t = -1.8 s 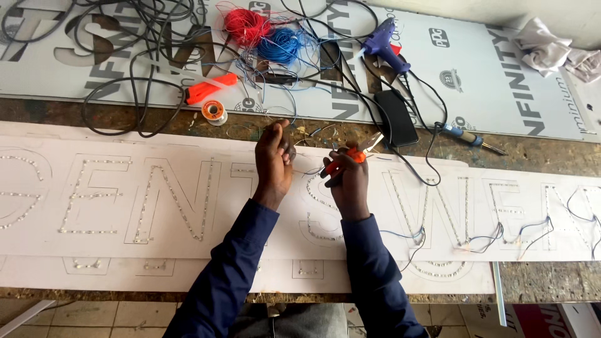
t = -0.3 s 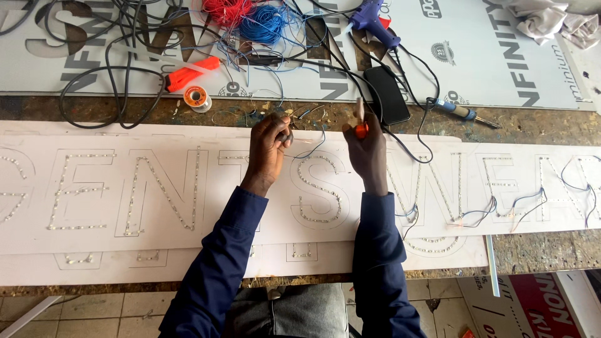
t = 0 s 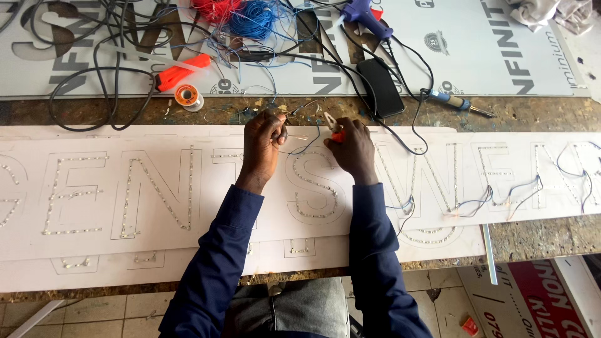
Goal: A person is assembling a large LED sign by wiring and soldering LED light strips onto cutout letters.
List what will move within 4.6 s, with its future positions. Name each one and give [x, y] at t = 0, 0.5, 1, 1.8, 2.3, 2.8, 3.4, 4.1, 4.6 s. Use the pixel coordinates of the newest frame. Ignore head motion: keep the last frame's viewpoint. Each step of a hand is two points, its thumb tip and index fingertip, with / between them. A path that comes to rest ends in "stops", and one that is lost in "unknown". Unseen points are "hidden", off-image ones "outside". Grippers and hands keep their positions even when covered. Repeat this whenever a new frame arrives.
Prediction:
short dark red wire: [294, 137] [305, 123] [298, 136] [288, 156] [272, 177] [277, 182] stops
loose coil of solder wire: hidden hidden hidden [260, 153] [264, 137] [263, 137] [259, 144] [265, 139] [265, 137]
left hand: [284, 117]/[276, 130] [301, 121]/[302, 132] [258, 110]/[257, 108] [260, 149]/[261, 144] [266, 136]/[268, 129] [264, 139]/[267, 124] [244, 105]/[239, 98] [272, 133]/[278, 133] [272, 126]/[273, 125]
right hand: [327, 143]/[337, 124] [323, 116]/[322, 106] [338, 114]/[336, 113] [289, 135]/[287, 133] [271, 153]/[264, 151] [268, 158]/[266, 157] stops

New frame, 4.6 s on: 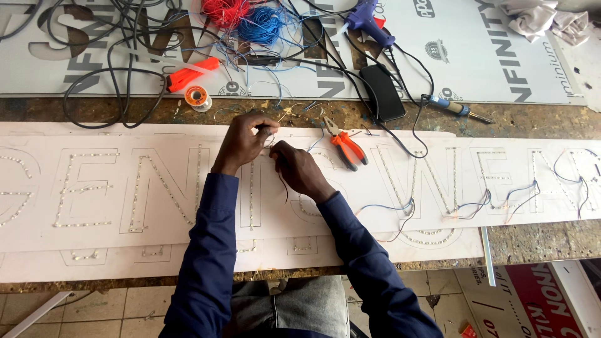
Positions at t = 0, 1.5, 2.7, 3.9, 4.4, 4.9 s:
blue soldering iron: [454, 107] [454, 107] [507, 96] [341, 124] [335, 123] [332, 124]
short dark red wire: [283, 183] [376, 131] [394, 130] [267, 125] stops
left hand: [278, 127]/[279, 126] [370, 124]/[371, 120] [390, 132]/[395, 129] [262, 125]/[266, 120] [264, 126]/[268, 124] [264, 126]/[267, 127]
right hand: [275, 155]/[274, 157] [380, 143]/[385, 119] [473, 107]/[483, 88] [363, 116]/[358, 117] [358, 117]/[352, 118] [355, 118]/[348, 118]

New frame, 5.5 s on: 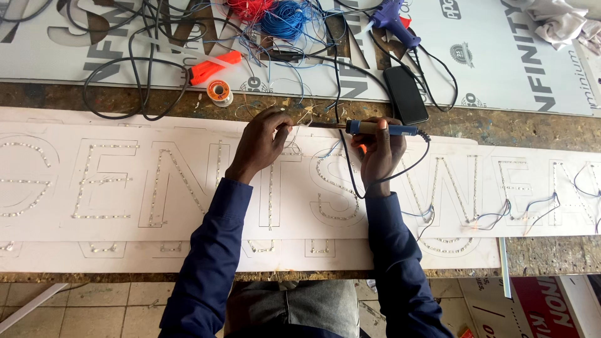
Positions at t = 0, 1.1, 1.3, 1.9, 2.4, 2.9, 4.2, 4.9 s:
blue soldering iron: [361, 128] [361, 129] [361, 128] [360, 129] [372, 127] [394, 125] [553, 199] [505, 240]
short dark red wire: [293, 126] [293, 127] [293, 127] [293, 127] [293, 125] [298, 126] [346, 194] [345, 199]
left hand: [288, 126]/[292, 127] [289, 128]/[293, 128] [288, 129]/[293, 128] [288, 129]/[292, 129] [289, 125]/[294, 125] [295, 128]/[298, 127] [341, 199]/[345, 197] [342, 202]/[344, 200]
right hand: [383, 123]/[376, 122] [385, 124]/[377, 123] [383, 123]/[376, 123] [383, 123]/[375, 123] [397, 121]/[387, 120] [421, 122]/[411, 119] [510, 158]/[510, 164] [543, 203]/[517, 201]

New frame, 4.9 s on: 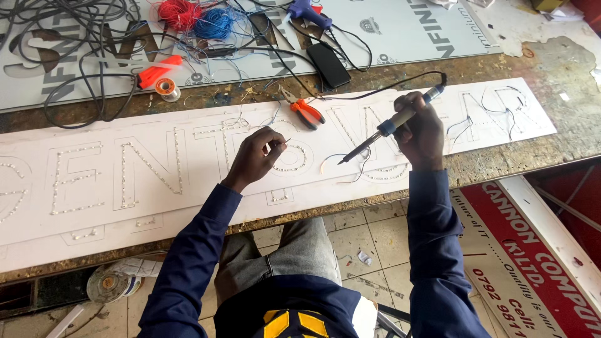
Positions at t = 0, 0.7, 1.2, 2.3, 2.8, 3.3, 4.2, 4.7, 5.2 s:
blue soldering iron: [393, 123] [403, 101] [376, 103] [329, 89] [329, 95] [326, 98] [324, 100] stops
short dark red wire: [285, 142] [290, 156] [293, 182] [303, 148] stops
left hand: [284, 145]/[285, 143] [293, 157]/[288, 155] [295, 157]/[298, 156] [300, 160]/[306, 146] stops
right hand: [420, 96]/[406, 102] [431, 91]/[419, 95] [401, 92]/[389, 96] [342, 66]/[337, 75] [340, 71]/[337, 82] [335, 73]/[333, 85] [333, 75]/[331, 86] stops

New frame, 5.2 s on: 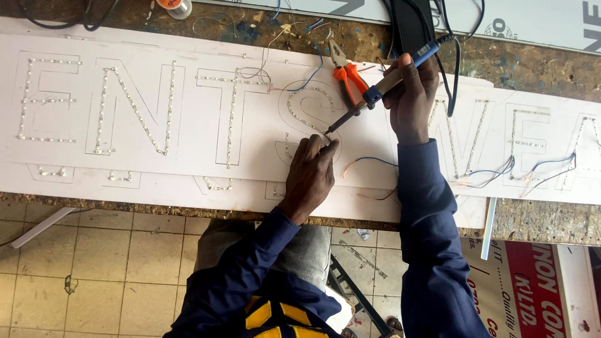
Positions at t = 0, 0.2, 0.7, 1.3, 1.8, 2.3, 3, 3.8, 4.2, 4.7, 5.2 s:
blue soldering iron: [379, 90] [379, 90] [380, 90] [383, 87] [384, 87] [383, 87] [386, 87] [385, 87] [390, 84] [415, 72] [421, 71]
short dark red wire: [330, 139] [329, 139] [330, 140] [330, 139] [330, 138] [330, 138] [331, 149] [331, 153] [331, 155] [320, 168] [320, 168]
short blue wire: [311, 78] [311, 78] [311, 78] [311, 78] [311, 78] [311, 78] [311, 78] [311, 78] [311, 78] [311, 78] [318, 53]
left hand: [324, 157]/[337, 141] [325, 156]/[337, 140] [327, 156]/[336, 140] [325, 160]/[337, 142] [325, 159]/[336, 140] [327, 157]/[337, 141] [327, 156]/[333, 144] [330, 156]/[332, 143] [329, 156]/[332, 143] [311, 91]/[315, 87] [320, 66]/[314, 65]
right hand: [404, 56]/[397, 68] [405, 56]/[398, 69] [407, 56]/[398, 69] [412, 54]/[403, 69] [412, 53]/[404, 68] [411, 54]/[404, 70] [417, 55]/[405, 70] [415, 54]/[404, 70] [420, 52]/[408, 65] [458, 51]/[438, 56] [459, 54]/[441, 58]

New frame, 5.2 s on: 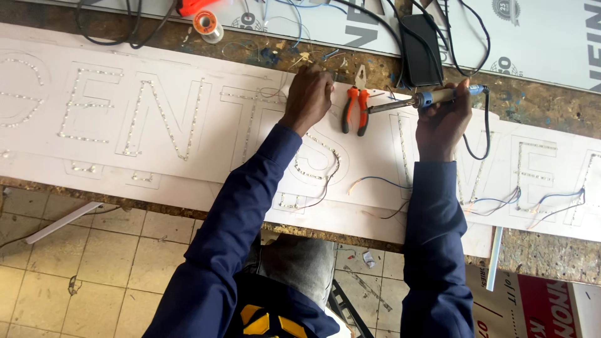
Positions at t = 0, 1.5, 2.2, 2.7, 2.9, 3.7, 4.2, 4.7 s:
blue soldering iron: [429, 98] [350, 80] [342, 78] [343, 79] [343, 79] [345, 79] [348, 78] [352, 79]
short blue wire: [333, 77] [269, 66] [272, 66] [273, 67] [274, 67] [272, 68] [271, 69] [263, 66]
left hand: [334, 89]/[329, 87] [270, 68]/[277, 66] [273, 69]/[278, 67] [274, 70]/[280, 70] [274, 71]/[280, 71] [274, 71]/[279, 70] [274, 71]/[278, 68] [265, 63]/[265, 59]
right hand: [465, 85]/[448, 87] [380, 76]/[378, 78] [373, 75]/[372, 75] [372, 75]/[369, 74] [372, 74]/[369, 75] [376, 75]/[372, 76] [382, 75]/[375, 77] [387, 74]/[379, 77]

